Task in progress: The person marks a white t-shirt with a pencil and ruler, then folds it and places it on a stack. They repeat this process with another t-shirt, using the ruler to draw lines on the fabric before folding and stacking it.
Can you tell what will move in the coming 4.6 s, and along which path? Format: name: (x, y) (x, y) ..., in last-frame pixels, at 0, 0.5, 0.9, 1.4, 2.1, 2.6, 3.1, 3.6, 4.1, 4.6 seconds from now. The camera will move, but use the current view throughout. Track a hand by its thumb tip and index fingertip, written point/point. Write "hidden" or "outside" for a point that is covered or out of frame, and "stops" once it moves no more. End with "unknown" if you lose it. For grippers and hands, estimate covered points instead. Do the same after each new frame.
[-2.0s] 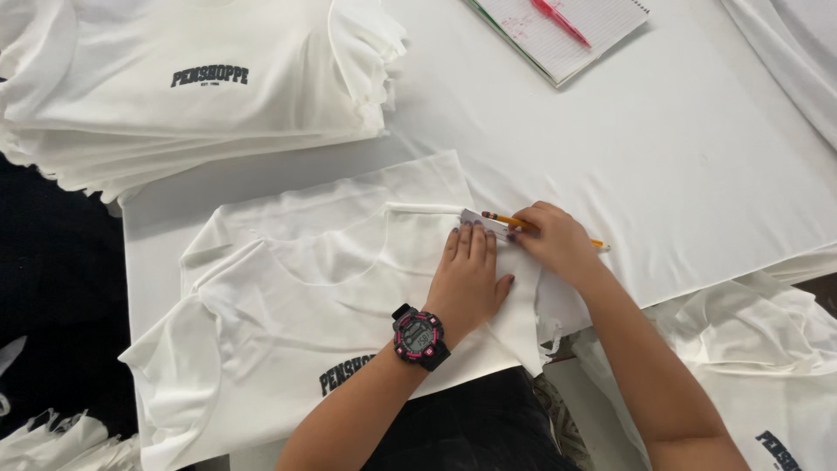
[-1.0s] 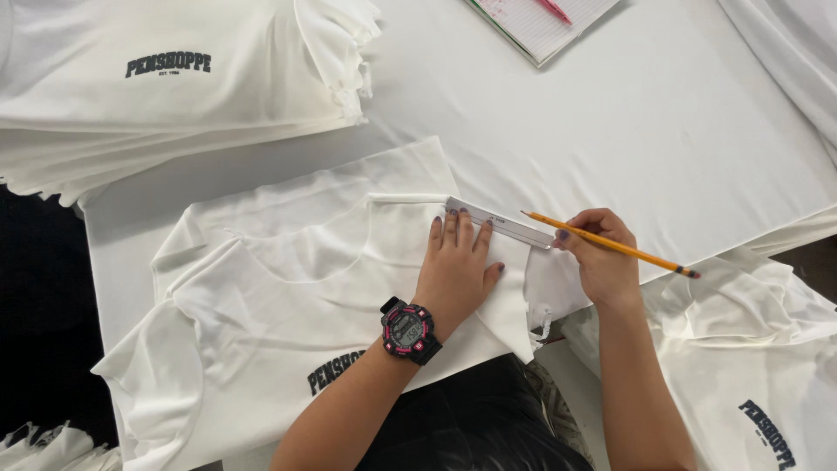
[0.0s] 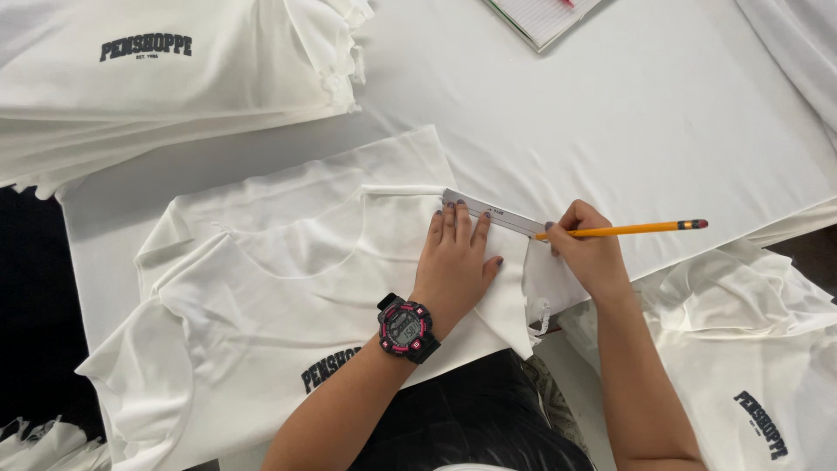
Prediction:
white printed t-shirt: (311, 309) (311, 309) (311, 309) (311, 309) (311, 309) (311, 309) (311, 309) (311, 309) (331, 304) (332, 293)
yellow pencil: (620, 230) (634, 234) (623, 236) (561, 169) (518, 173) (532, 235) (494, 239) (503, 238) (503, 234) (406, 250)
small metal ruler: (494, 213) (496, 215) (494, 214) (490, 216) (498, 216) (485, 220) (485, 229) (525, 233) (475, 208) (421, 247)
left hand: (501, 263)/(486, 223) (502, 265)/(486, 223) (502, 265)/(487, 223) (502, 268)/(485, 225) (505, 266)/(484, 224) (507, 265)/(489, 219) (497, 262)/(483, 219) (494, 278)/(489, 231) (119, 333)/(97, 321) (120, 342)/(100, 355)
right hand: (552, 235)/(558, 242) (560, 242)/(563, 244) (551, 243)/(556, 245) (478, 195)/(485, 185) (451, 203)/(461, 198) (494, 204)/(479, 190) (482, 218)/(470, 208) (509, 219)/(503, 210) (504, 209)/(490, 207) (411, 237)/(405, 231)

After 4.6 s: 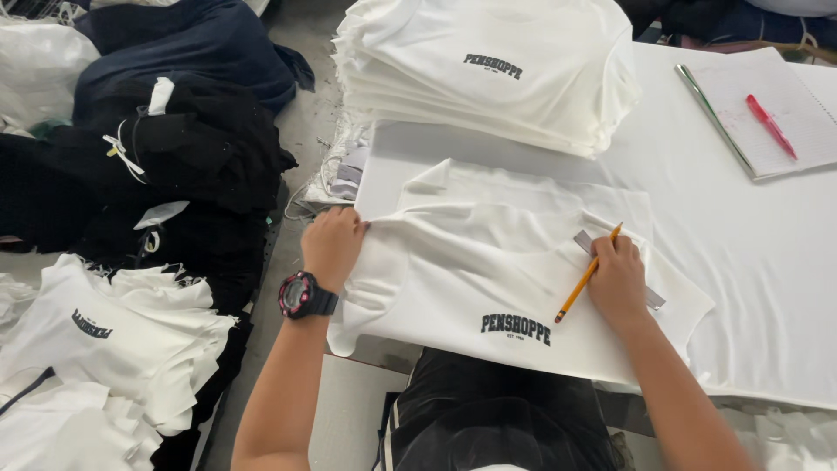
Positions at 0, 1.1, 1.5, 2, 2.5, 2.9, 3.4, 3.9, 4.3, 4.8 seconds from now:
white printed t-shirt: (517, 275) (519, 270) (519, 276) (519, 274) (515, 274) (534, 270) (563, 266) stops
yellow pencil: (588, 272) (455, 208) (563, 218) (614, 234) (617, 236) (654, 231) (709, 225) (588, 238) stops
small metal ruler: (619, 270) (609, 234) (624, 243) (612, 233) (636, 228) (657, 223) (708, 220) (595, 232) stops
left hand: (372, 229)/(356, 230) (395, 220)/(384, 227) (415, 210)/(402, 218) (426, 207)/(399, 208) (426, 202)/(404, 211) (450, 204)/(429, 211) (454, 216)/(431, 236) (465, 201)/(448, 221) (443, 222)/(420, 228) (475, 223)/(473, 204)
right hand: (598, 264)/(597, 257) (449, 187)/(459, 186) (565, 213)/(579, 208) (608, 229)/(636, 239) (622, 224)/(641, 242) (659, 220)/(678, 238) (703, 201)/(737, 216) (577, 218)/(606, 230) stops

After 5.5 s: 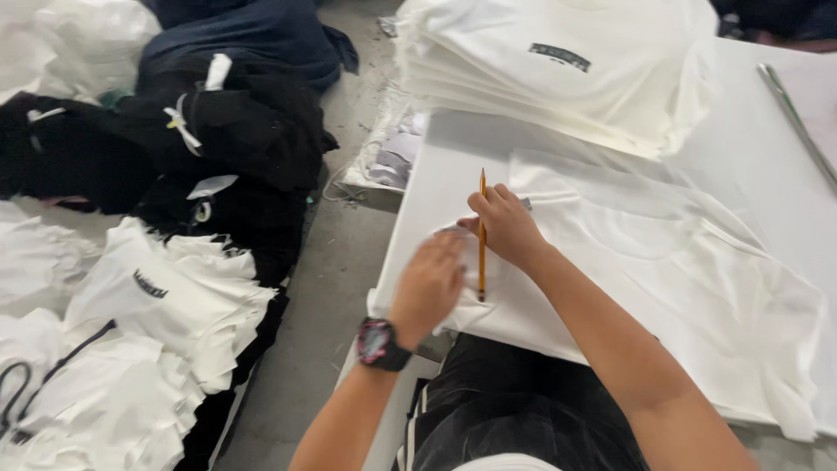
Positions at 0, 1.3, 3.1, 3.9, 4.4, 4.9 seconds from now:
white printed t-shirt: (615, 290) (615, 290) (615, 290) (625, 284) (633, 288) (633, 288)
yellow pencil: (483, 235) (528, 253) (533, 252) (564, 244) (578, 234) (536, 255)
small metal ruler: (497, 216) (479, 225) hidden (420, 201) (503, 222) (475, 222)
left hand: (465, 273)/(467, 244) (518, 251)/(514, 230) unknown
right hand: (455, 223)/(472, 213) (513, 238)/(522, 223) (534, 228)/(531, 217) (550, 218)/(551, 195) (559, 206)/(566, 198) (516, 230)/(517, 220)

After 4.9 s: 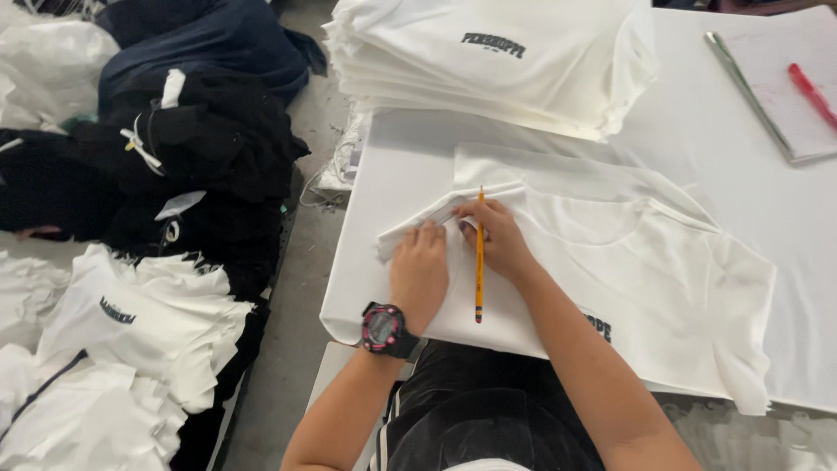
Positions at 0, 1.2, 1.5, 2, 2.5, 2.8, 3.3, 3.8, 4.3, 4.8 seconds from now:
yellow pencil: (480, 255) (498, 242) (495, 244) (487, 251) (486, 250) (497, 245) (527, 202) (524, 204) (525, 218) (527, 218)
left hand: (443, 255)/(443, 236) (469, 249)/(443, 223) (472, 246)/(446, 219) stops
right hand: (458, 231)/(457, 222) (486, 216)/(483, 210) (485, 218)/(481, 213) (474, 226)/(467, 219) (474, 224)/(468, 220) (483, 213)/(472, 209) (469, 207)/(476, 201) (473, 209)/(481, 211) (472, 209)/(479, 209) (477, 216)/(481, 217)

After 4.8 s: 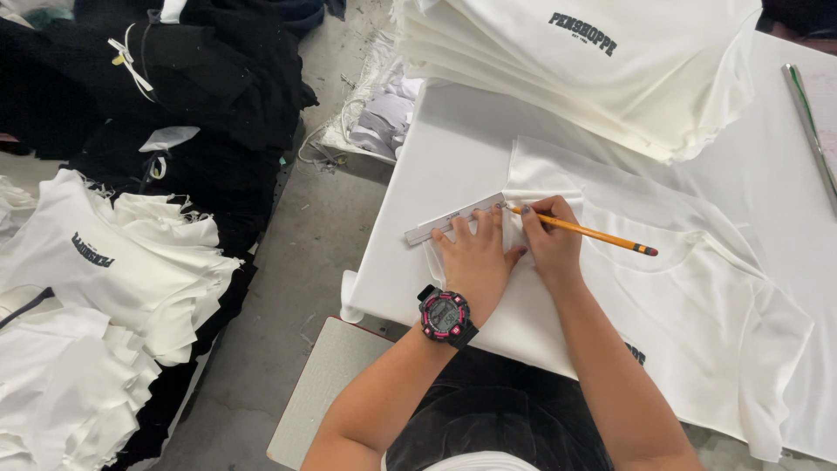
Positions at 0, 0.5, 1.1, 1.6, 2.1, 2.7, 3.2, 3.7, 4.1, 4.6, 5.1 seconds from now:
yellow pencil: (583, 230) (578, 229) (574, 231) (574, 230) (570, 194) (589, 194) (481, 190) (462, 193) (504, 222) outside outside
small metal ruler: (454, 217) (454, 217) (456, 220) (457, 220) (452, 219) (451, 217) (451, 213) (446, 215) (436, 214) (460, 196) (448, 200)
left hand: (523, 255)/(494, 216) (525, 255)/(495, 217) (523, 257)/(495, 217) (523, 255)/(495, 217) (520, 260)/(493, 217) (520, 259)/(496, 216) (511, 250)/(491, 234) (510, 252)/(486, 239) (520, 255)/(490, 237) (456, 224)/(458, 199) (446, 225)/(448, 210)
right hand: (528, 217)/(531, 219) (528, 215)/(532, 219) (526, 219)/(529, 222) (527, 218)/(530, 221) (519, 204)/(524, 206) (516, 206)/(506, 196) (447, 231)/(453, 227) (437, 231)/(443, 225) (460, 240)/(455, 242) (737, 348)/(717, 361) (732, 386)/(714, 399)

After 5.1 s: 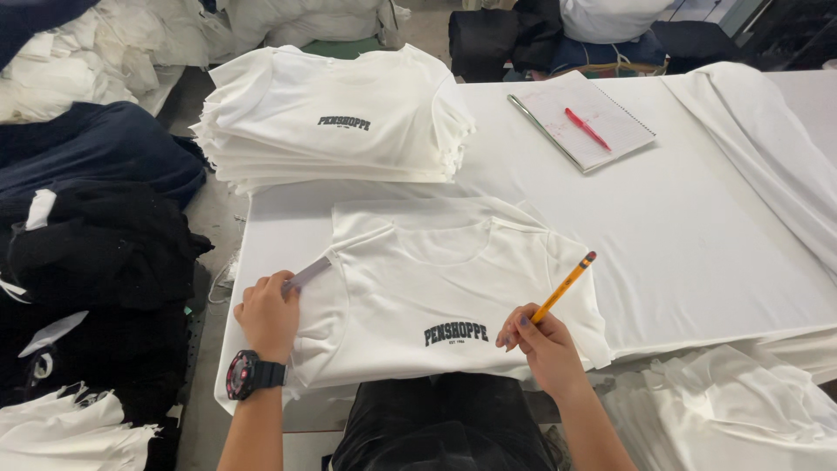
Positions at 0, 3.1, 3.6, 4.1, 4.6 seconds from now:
white printed t-shirt: (455, 294) (455, 294) (455, 294) (455, 294) (470, 328)
yellow pencil: (556, 296) (659, 245) stops
small metal ruler: (301, 279) (636, 248) stops
right hand: (521, 322)/(515, 339) (580, 307)/(586, 290) (597, 326)/(602, 309) (595, 355)/(620, 347) (616, 362)/(640, 343)

